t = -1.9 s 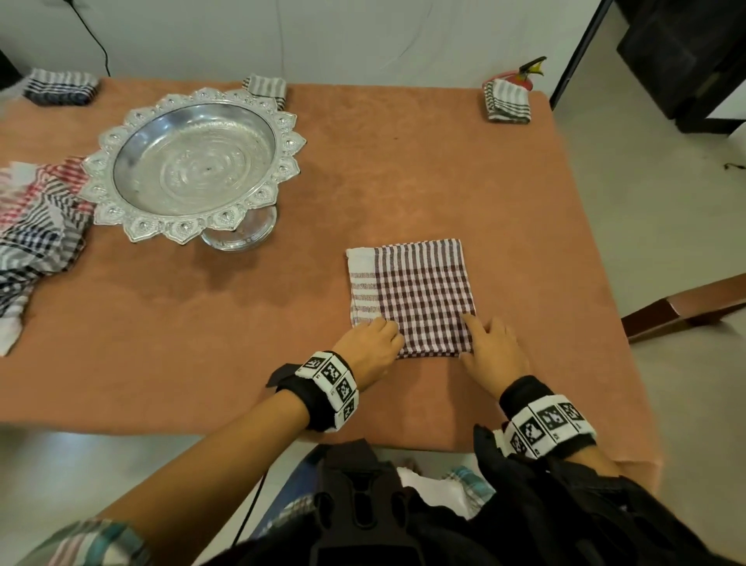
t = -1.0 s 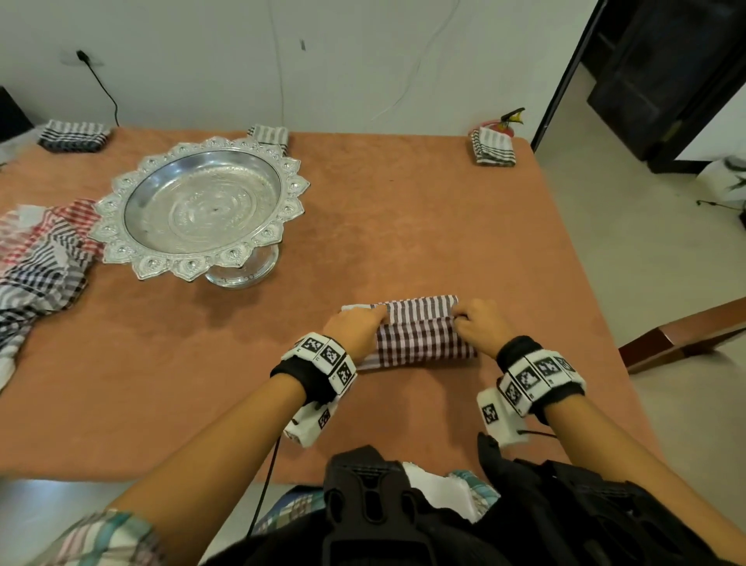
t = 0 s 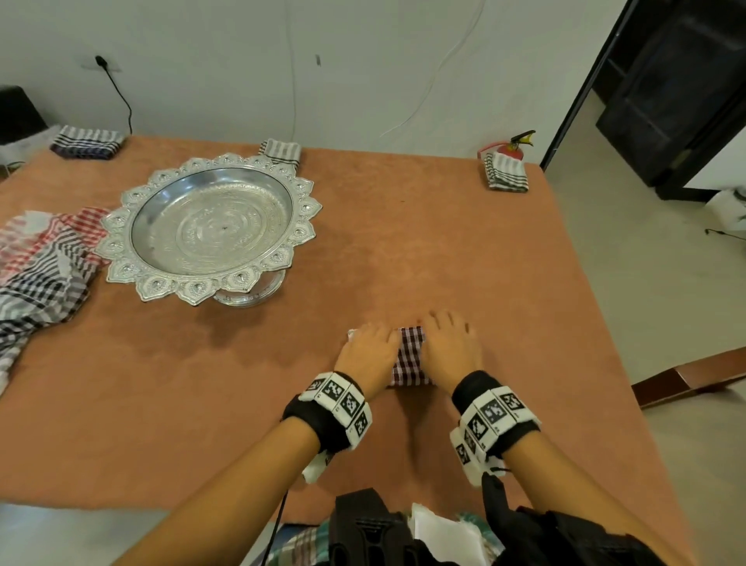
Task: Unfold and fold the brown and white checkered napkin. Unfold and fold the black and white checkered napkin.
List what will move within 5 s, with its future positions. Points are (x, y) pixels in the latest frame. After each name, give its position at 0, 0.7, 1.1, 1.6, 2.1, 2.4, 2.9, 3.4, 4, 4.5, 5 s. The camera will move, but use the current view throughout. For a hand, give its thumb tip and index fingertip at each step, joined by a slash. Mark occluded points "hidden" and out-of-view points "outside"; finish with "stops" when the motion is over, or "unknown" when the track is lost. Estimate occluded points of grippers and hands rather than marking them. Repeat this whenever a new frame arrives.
brown and white checkered napkin: (409, 356) (420, 351) (418, 344) (363, 349) (380, 356) (375, 355) (434, 375) (585, 452) (584, 459) (578, 461) (578, 461)
left hand: (377, 361)/(390, 348) (415, 371)/(412, 336) (412, 372)/(411, 336) (307, 348)/(324, 321) (358, 356)/(367, 318) (351, 366)/(362, 322) (413, 375)/(421, 331) (552, 447)/(553, 403) (580, 473)/(571, 421) (273, 411)/(271, 375) outside
right hand: (427, 339)/(422, 313) (444, 351)/(470, 332) (424, 341)/(431, 337) (360, 351)/(365, 335) (400, 348)/(385, 343) (380, 360)/(393, 328) (441, 368)/(448, 348) (596, 450)/(604, 416) (591, 462)/(588, 411) (337, 416)/(332, 401) (52, 397)/(57, 384)

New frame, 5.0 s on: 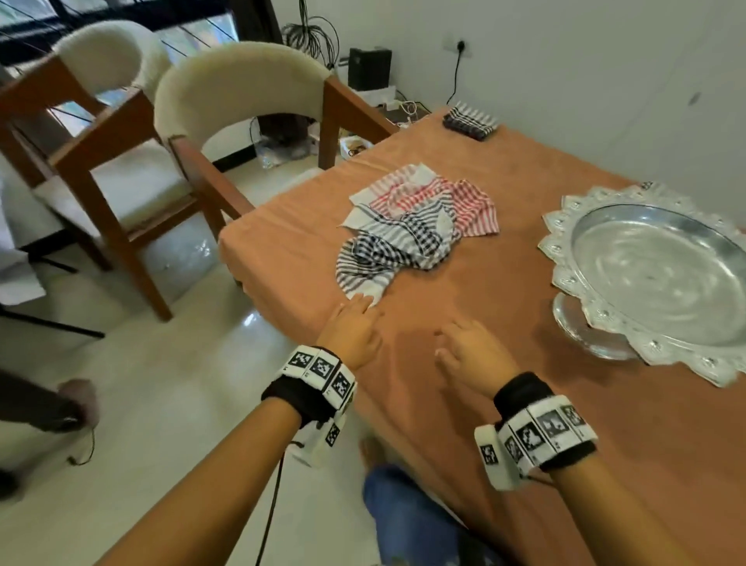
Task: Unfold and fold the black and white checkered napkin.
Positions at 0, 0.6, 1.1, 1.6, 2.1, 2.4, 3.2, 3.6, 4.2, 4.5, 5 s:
black and white checkered napkin: (394, 247) (399, 239) (398, 245) (455, 377) outside outside outside outside outside stops
left hand: (379, 327)/(385, 303) (370, 245)/(384, 218) (338, 179)/(362, 176) (395, 254)/(405, 262) outside outside outside (610, 494)/(613, 495) outside (631, 540)/(634, 488) (689, 510)/(702, 460)
right hand: (438, 344)/(434, 331) (391, 224)/(396, 240) (451, 289)/(450, 280) outside unknown

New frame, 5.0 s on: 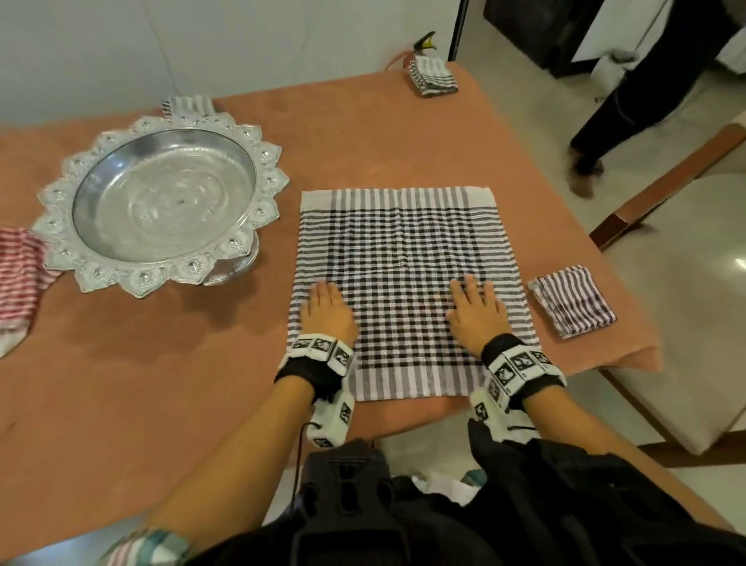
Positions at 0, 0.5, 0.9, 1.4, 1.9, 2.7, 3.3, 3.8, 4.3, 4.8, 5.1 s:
black and white checkered napkin: (404, 287) (404, 287) (404, 287) (404, 287) (404, 287) (404, 287) (404, 287) (406, 284) (412, 263) (419, 253) (418, 254)
left hand: (347, 314)/(332, 278) (384, 279)/(383, 249) (399, 252)/(393, 222) (379, 218)/(370, 195) (340, 219)/(332, 197) (339, 304)/(332, 274) (326, 370)/(320, 334) (292, 389)/(283, 368) (302, 290)/(306, 279) (308, 199)/(306, 198) (307, 184)/(301, 187)
right hand: (446, 310)/(446, 281) (409, 272)/(400, 245) (414, 242)/(405, 217) (421, 217)/(414, 195) (449, 212)/(451, 192) (464, 309)/(474, 281) (502, 393)/(507, 348) (544, 375)/(529, 370) (539, 275)/(537, 286) (514, 205)/(511, 209) (497, 188)/(492, 193)

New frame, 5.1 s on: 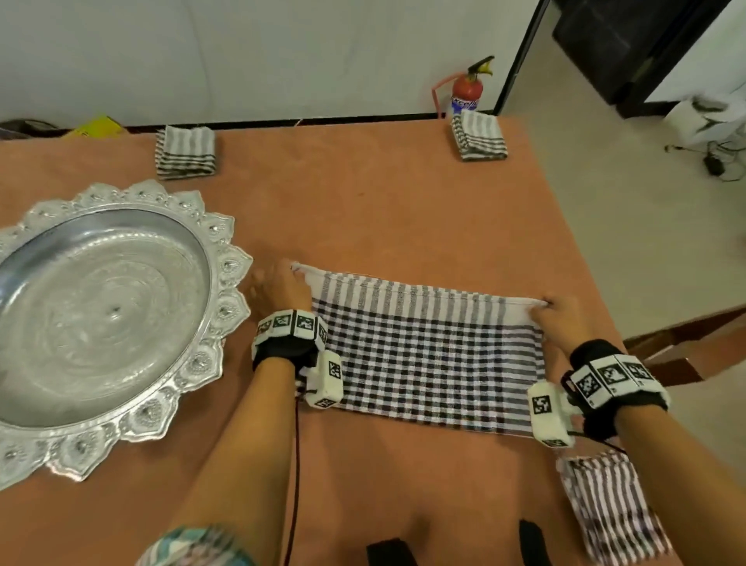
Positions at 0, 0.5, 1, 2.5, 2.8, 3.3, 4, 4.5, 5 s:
black and white checkered napkin: (425, 350) (421, 351) (419, 347) (399, 346) (397, 344) (465, 340) (442, 342) (430, 344) (428, 343)
left hand: (297, 270)/(292, 269) (299, 267)/(296, 264) (284, 328)/(279, 293) (465, 355)/(500, 331) (520, 351)/(548, 352) (571, 313)/(587, 312) (375, 292)/(387, 288) (365, 305)/(382, 292) (406, 356)/(410, 314)
right hand: (535, 310)/(528, 311) (528, 295)/(524, 306) (525, 346)/(533, 331) (523, 403)/(546, 385) (519, 405)/(528, 417) (608, 400)/(622, 409) (401, 380)/(402, 378) (375, 393)/(375, 379) (426, 381)/(437, 341)

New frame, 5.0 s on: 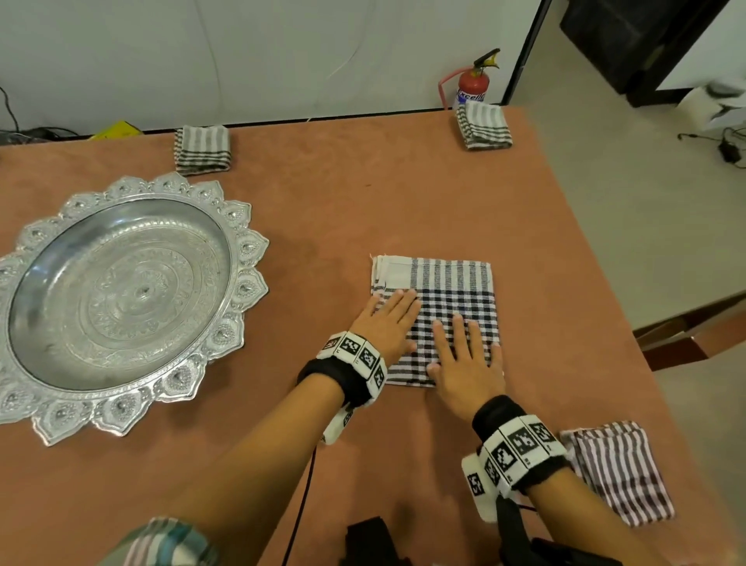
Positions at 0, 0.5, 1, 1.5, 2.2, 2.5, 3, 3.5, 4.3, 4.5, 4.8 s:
black and white checkered napkin: (435, 315) (435, 315) (435, 315) (435, 326) (430, 354) (436, 351) (435, 350) (429, 345) (379, 354) (400, 354) (388, 349)
left hand: (414, 337)/(417, 298) (407, 313)/(401, 278) (369, 403)/(382, 366) (358, 389)/(374, 376) (367, 312)/(373, 315) (387, 338)/(401, 315) (407, 361)/(402, 319) (423, 364)/(423, 324) (342, 371)/(351, 336) (382, 356)/(382, 314) (374, 361)/(376, 324)
right hand: (434, 359)/(443, 322) (433, 305)/(436, 271) (471, 393)/(469, 348) (495, 373)/(479, 368) (492, 329)/(491, 340) (480, 317)/(484, 304) (464, 347)/(482, 307) (443, 333)/(444, 331) (382, 346)/(369, 344) (427, 345)/(406, 315) (400, 362)/(399, 321)

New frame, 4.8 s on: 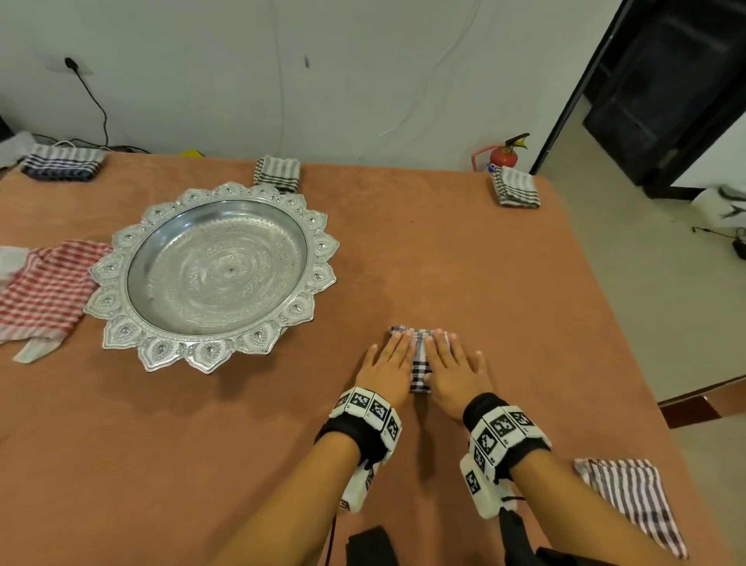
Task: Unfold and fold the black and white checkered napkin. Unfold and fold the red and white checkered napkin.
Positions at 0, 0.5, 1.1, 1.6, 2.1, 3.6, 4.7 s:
black and white checkered napkin: (420, 358) (413, 374) (293, 470) (257, 546) (254, 527) hidden hidden
red and white checkered napkin: (47, 292) (47, 292) (47, 292) (47, 292) (47, 292) outside (18, 224)
left hand: (406, 367)/(410, 336) (386, 386)/(396, 362) (267, 483)/(247, 445) (225, 546)/(228, 483) (136, 550)/(153, 483) outside outside
right hand: (428, 373)/(431, 337) (423, 392)/(423, 371) (310, 486)/(309, 444) (281, 546)/(293, 473) (188, 538)/(206, 483) outside outside

